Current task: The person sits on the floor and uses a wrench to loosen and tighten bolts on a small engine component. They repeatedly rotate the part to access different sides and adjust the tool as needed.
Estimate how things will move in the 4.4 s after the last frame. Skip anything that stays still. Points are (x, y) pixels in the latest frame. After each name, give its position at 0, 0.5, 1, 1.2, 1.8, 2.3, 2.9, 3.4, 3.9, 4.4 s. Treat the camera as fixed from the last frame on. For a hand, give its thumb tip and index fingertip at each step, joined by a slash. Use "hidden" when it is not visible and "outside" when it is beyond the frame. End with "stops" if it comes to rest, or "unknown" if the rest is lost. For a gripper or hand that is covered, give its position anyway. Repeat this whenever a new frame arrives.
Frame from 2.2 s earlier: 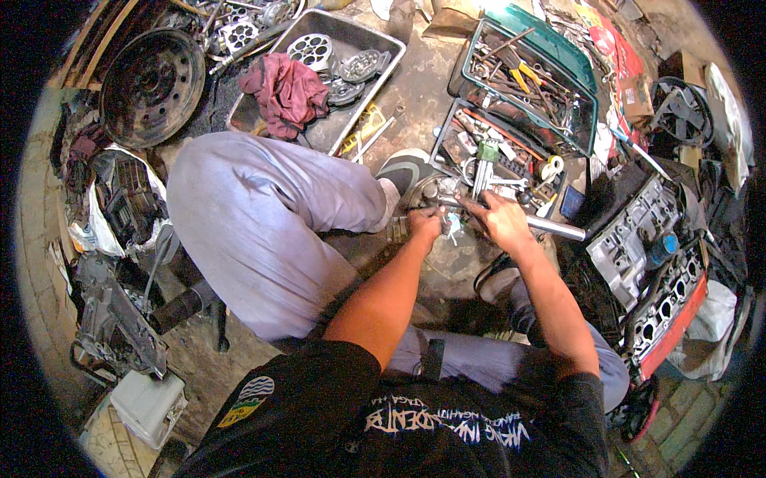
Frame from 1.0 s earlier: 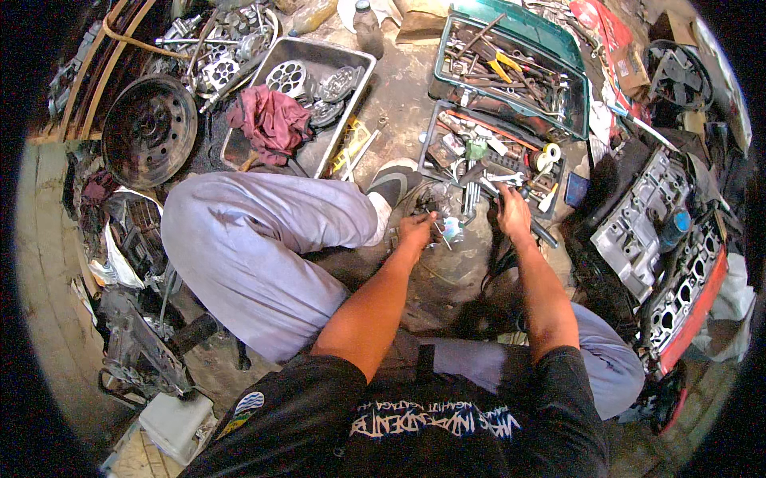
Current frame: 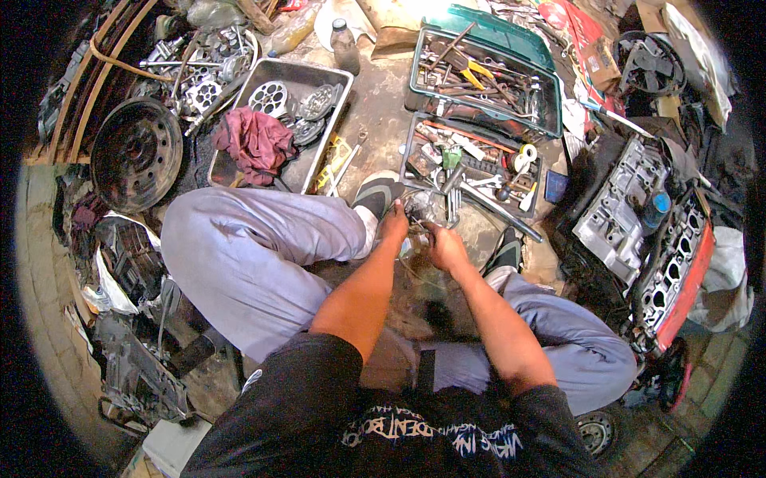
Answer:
silver metal carburetor: (420, 213) (426, 213) (430, 213) (444, 206) (568, 89) (582, 98) (589, 102) (579, 99) (564, 90) (568, 87)
L-shaped metal hex key: (421, 225) (437, 228) (454, 223) (475, 200) (633, 149) (634, 167) (622, 158) (618, 151) (610, 144) (599, 138)
left hand: (396, 199)/(395, 209) (425, 198)/(407, 203) (430, 201)/(418, 208) (443, 178)/(428, 180) outside/(582, 49) (578, 36)/(573, 42) (611, 68)/(565, 29) (604, 69)/(561, 33) (591, 69)/(539, 25) (593, 73)/(536, 26)
right hand: (433, 239)/(427, 227) (449, 249)/(444, 230) (468, 247)/(462, 226) (495, 226)/(488, 207) (648, 175)/(639, 151) (640, 189)/(641, 184) (626, 177)/(631, 167) (622, 174)/(634, 162) (613, 162)/(626, 152) (605, 154)/(606, 145)

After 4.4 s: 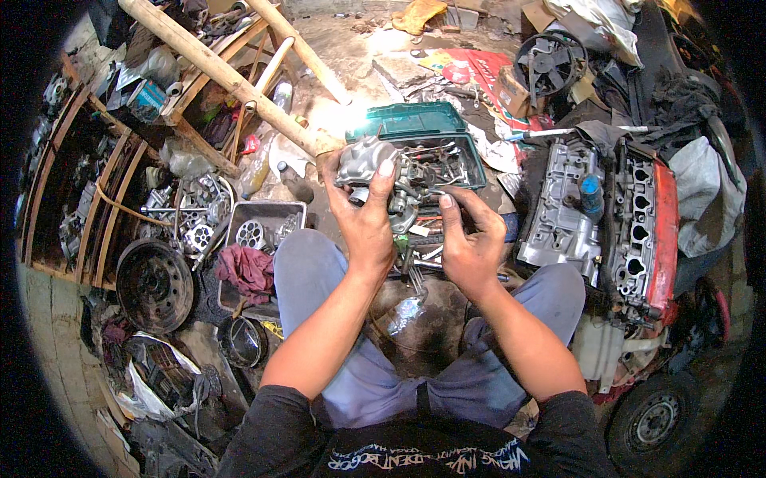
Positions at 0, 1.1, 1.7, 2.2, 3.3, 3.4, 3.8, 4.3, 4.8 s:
silver metal carburetor: (383, 179) (388, 187) (383, 188) (389, 187) (410, 187) (401, 187) (381, 184) (399, 191) (402, 193)
L-shaped metal hex key: (434, 192) (436, 188) (432, 187) (436, 191) hidden hidden (432, 198) (445, 200) (445, 206)
left hand: (385, 164)/(356, 150) (364, 155)/(375, 146) (370, 158)/(366, 150) (377, 158)/(371, 147) (406, 175)/(381, 156) (398, 168)/(381, 151) (343, 148)/(379, 139) (363, 152)/(403, 147) (372, 151)/(409, 147)
right hand: (443, 201)/(444, 193) (446, 198)/(448, 186) (441, 195)/(440, 193) (445, 194)/(433, 209) (432, 207)/(424, 228) (444, 197)/(429, 222) (451, 205)/(443, 202) (456, 208)/(450, 197) (463, 222)/(452, 201)

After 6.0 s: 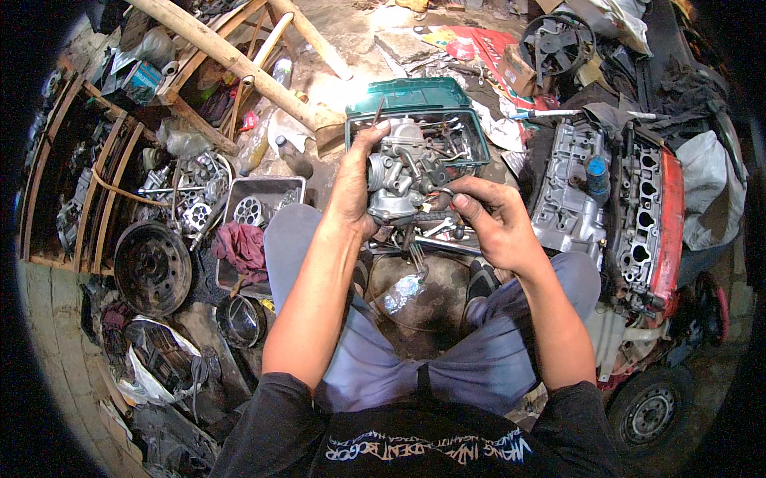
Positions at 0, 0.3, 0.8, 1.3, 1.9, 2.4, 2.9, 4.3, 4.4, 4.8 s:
silver metal carburetor: (401, 173) (401, 174) (402, 175) (402, 175) (395, 159) (394, 159) (391, 157) (380, 166) (377, 167) (386, 167)
L-shaped metal hex key: (443, 190) (444, 189) (444, 188) (443, 189) (448, 178) (453, 174) stops
left hand: (382, 123)/(406, 127) (386, 123)/(405, 127) (381, 130)/(409, 136) (380, 130)/(407, 137) (364, 116)/(404, 118) (357, 118)/(402, 115) (348, 129)/(383, 109) (366, 166)/(346, 130) (358, 167)/(349, 134) (343, 155)/(363, 133)
right hand: (452, 201)/(443, 195) (454, 198)/(444, 195) (451, 196)/(440, 196) (452, 197)/(437, 201) (459, 184)/(445, 188) (464, 190)/(456, 182) (464, 191)/(450, 192) (463, 180)/(443, 184) stops

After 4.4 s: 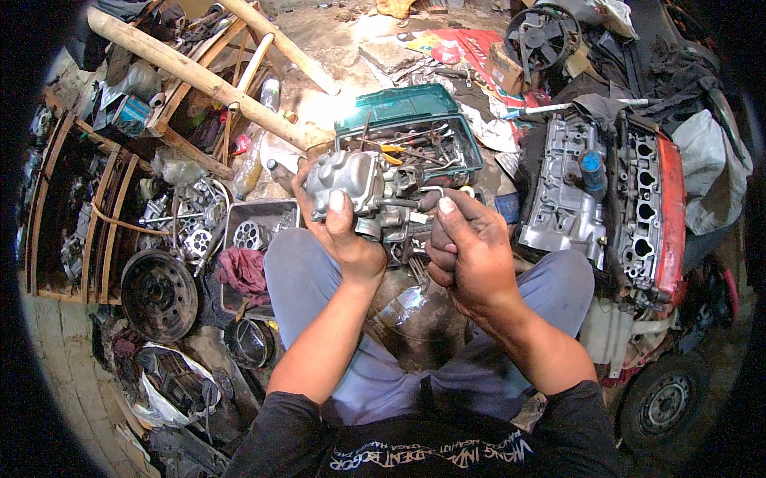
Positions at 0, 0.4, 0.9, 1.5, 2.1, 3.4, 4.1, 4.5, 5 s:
silver metal carburetor: (357, 194) (368, 192) (375, 193) (381, 197) (388, 205) (402, 210) (440, 224) (436, 222) (428, 227)
L-shaped metal hex key: (432, 189) (433, 189) (426, 190) (428, 200) (431, 205) (446, 217) (488, 227) (482, 223) (470, 229)
left hand: (336, 198)/(328, 162) (323, 184)/(343, 158) (328, 171)/(356, 152) (339, 160)/(376, 147) (350, 162)/(388, 157) (369, 159)/(410, 161) (405, 180)/(445, 178) (397, 186)/(434, 179) (395, 179)/(438, 183)
right hand: (443, 200)/(422, 205) (440, 203)/(424, 204) (433, 202)/(425, 199) (440, 216)/(434, 198) (444, 221)/(438, 199) (465, 219)/(465, 207) (598, 170)/(572, 210) (602, 186)/(560, 220) (587, 175)/(550, 220)

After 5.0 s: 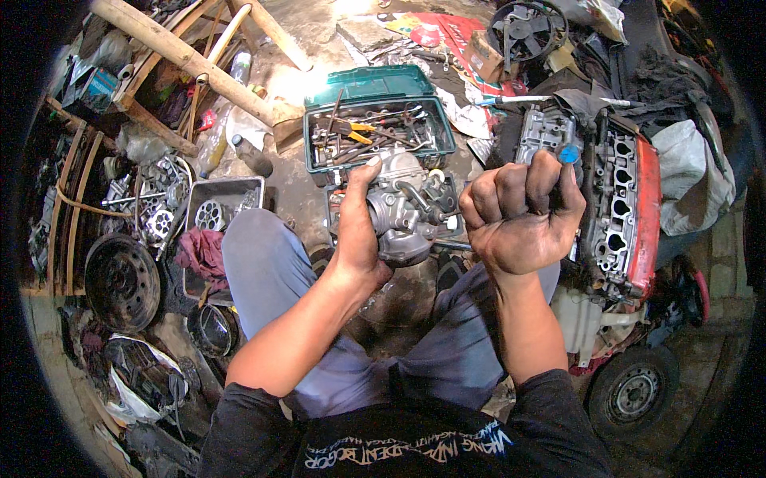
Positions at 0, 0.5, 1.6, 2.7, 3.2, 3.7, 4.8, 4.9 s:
silver metal carburetor: (405, 209) (405, 206) (347, 179) (346, 183) (344, 179) (350, 180) (313, 224) (317, 231)
L-shaped metal hex key: (454, 214) (470, 207) (426, 199) (422, 189) (416, 187) (412, 183) (398, 250) (400, 252)
left hand: (371, 155)/(416, 163) (372, 154)/(420, 162) (285, 158)/(339, 126) (299, 185)/(322, 141) (310, 174)/(321, 141) (303, 157)/(332, 134) (290, 197)/(307, 195) (299, 206)/(314, 206)
right hand: (583, 166)/(539, 209) (602, 151)/(557, 180) (434, 208)/(437, 179) (432, 186)/(442, 203) (426, 187)/(438, 200) (419, 187)/(431, 197) (401, 244)/(404, 244) (401, 249)/(404, 247)

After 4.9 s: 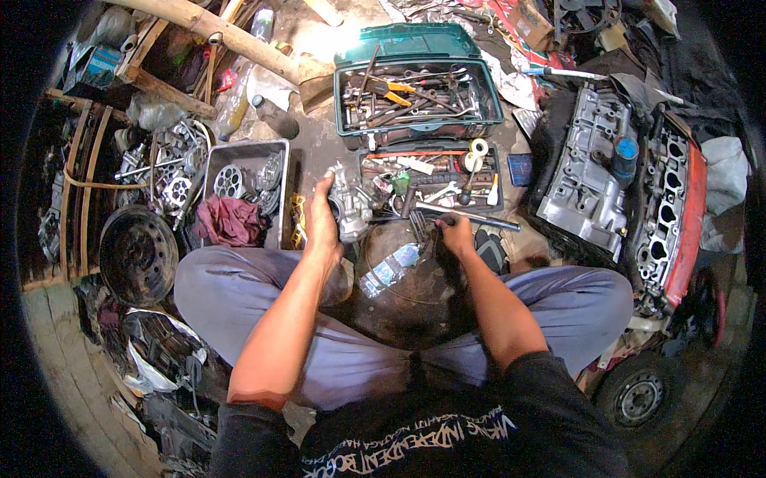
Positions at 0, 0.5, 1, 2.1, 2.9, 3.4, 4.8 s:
silver metal carburetor: (349, 203) (356, 215) (355, 214) (353, 214) (355, 207) (372, 198) (416, 209)
hex key set in green holder: (402, 191) (402, 191) (401, 188) (405, 201) (413, 198) (424, 219) (578, 292)
left hand: (330, 175)/(347, 174) (338, 187)/(350, 188) (336, 185)/(345, 188) (329, 188)/(336, 188) (330, 181)/(347, 181) (341, 167)/(364, 165) (370, 147)/(444, 148)
right hand: (437, 220)/(441, 219) (431, 222)/(437, 215) (403, 182)/(405, 174) (399, 189)/(404, 173) (409, 188)/(419, 171) (420, 220)/(433, 194) (468, 202)/(558, 200)

